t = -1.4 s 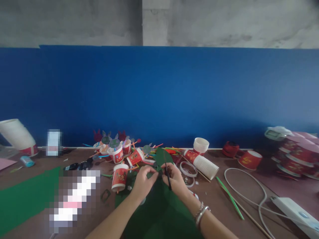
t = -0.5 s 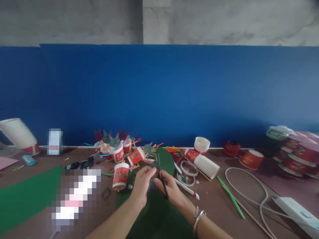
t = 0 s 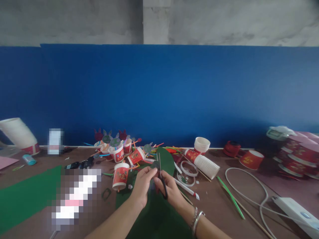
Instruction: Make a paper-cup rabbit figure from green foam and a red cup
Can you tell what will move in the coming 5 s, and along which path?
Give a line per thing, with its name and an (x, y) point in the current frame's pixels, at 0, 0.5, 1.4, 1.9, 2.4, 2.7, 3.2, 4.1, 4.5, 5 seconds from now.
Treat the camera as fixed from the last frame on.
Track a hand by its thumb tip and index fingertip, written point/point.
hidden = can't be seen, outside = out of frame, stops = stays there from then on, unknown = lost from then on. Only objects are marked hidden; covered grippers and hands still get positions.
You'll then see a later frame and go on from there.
left hand: (157, 169)/(153, 176) (157, 169)/(155, 175) (156, 167)/(157, 167) (155, 166)/(157, 165) (154, 166)/(156, 164) (154, 166)/(157, 164) (153, 165)/(155, 163) (154, 165)/(154, 168) stops

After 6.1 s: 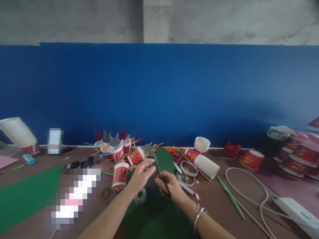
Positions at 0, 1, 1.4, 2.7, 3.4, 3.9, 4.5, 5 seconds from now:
left hand: (156, 167)/(157, 167) (156, 166)/(157, 173) (156, 168)/(155, 175) stops

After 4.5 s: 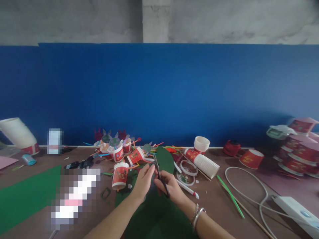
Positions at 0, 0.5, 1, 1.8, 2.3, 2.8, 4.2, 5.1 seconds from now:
small dark green foam piece: (155, 169) (155, 169) (154, 170) (152, 175) stops
left hand: (154, 165)/(155, 174) (154, 165)/(155, 175) (153, 164)/(153, 174) (153, 166)/(150, 177) (155, 165)/(157, 167) (154, 165)/(154, 171) (155, 168)/(158, 171) (155, 168)/(155, 175)

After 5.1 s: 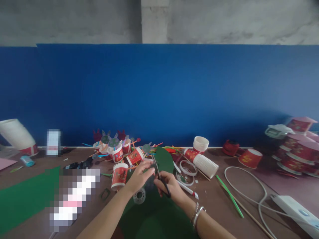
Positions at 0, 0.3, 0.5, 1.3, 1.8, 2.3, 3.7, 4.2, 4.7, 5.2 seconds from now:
black-handled scissors: (159, 175) (160, 175) (159, 175) (159, 177) (158, 178) (158, 180) (151, 183) (155, 180) (158, 179) (158, 177)
small dark green foam piece: (152, 175) (152, 174) (152, 175) (150, 178) (150, 178) (149, 179) (147, 179) (148, 174) (146, 152) (155, 162)
left hand: (154, 168)/(154, 175) (154, 167)/(156, 169) (154, 167)/(156, 168) (152, 168)/(153, 173) (151, 170)/(151, 177) (150, 173)/(148, 180) (144, 182)/(147, 174) (145, 177)/(146, 174) (142, 157)/(140, 156) (150, 164)/(146, 167)
right hand: (152, 182)/(156, 184) (153, 181)/(157, 183) (153, 182)/(156, 183) (152, 183)/(157, 185) (152, 186)/(156, 188) (153, 188)/(157, 191) (158, 193)/(152, 182) (161, 189)/(155, 181) (153, 184)/(153, 183) (152, 182)/(154, 183)

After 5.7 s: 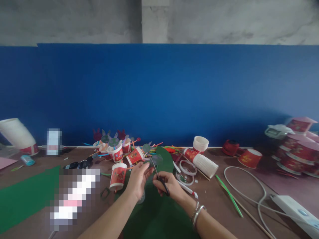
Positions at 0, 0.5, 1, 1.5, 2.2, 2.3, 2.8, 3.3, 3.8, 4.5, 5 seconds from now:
small dark green foam piece: (156, 161) (156, 161) (156, 164) (151, 165) (152, 169) stops
left hand: (150, 164)/(146, 167) (150, 163)/(146, 166) (152, 165)/(148, 168) (151, 164)/(147, 166) (153, 165)/(148, 170) (153, 165)/(148, 170) (154, 166)/(150, 172) (154, 166)/(150, 171) (153, 165)/(149, 172) (153, 165)/(148, 173) (153, 165)/(149, 171)

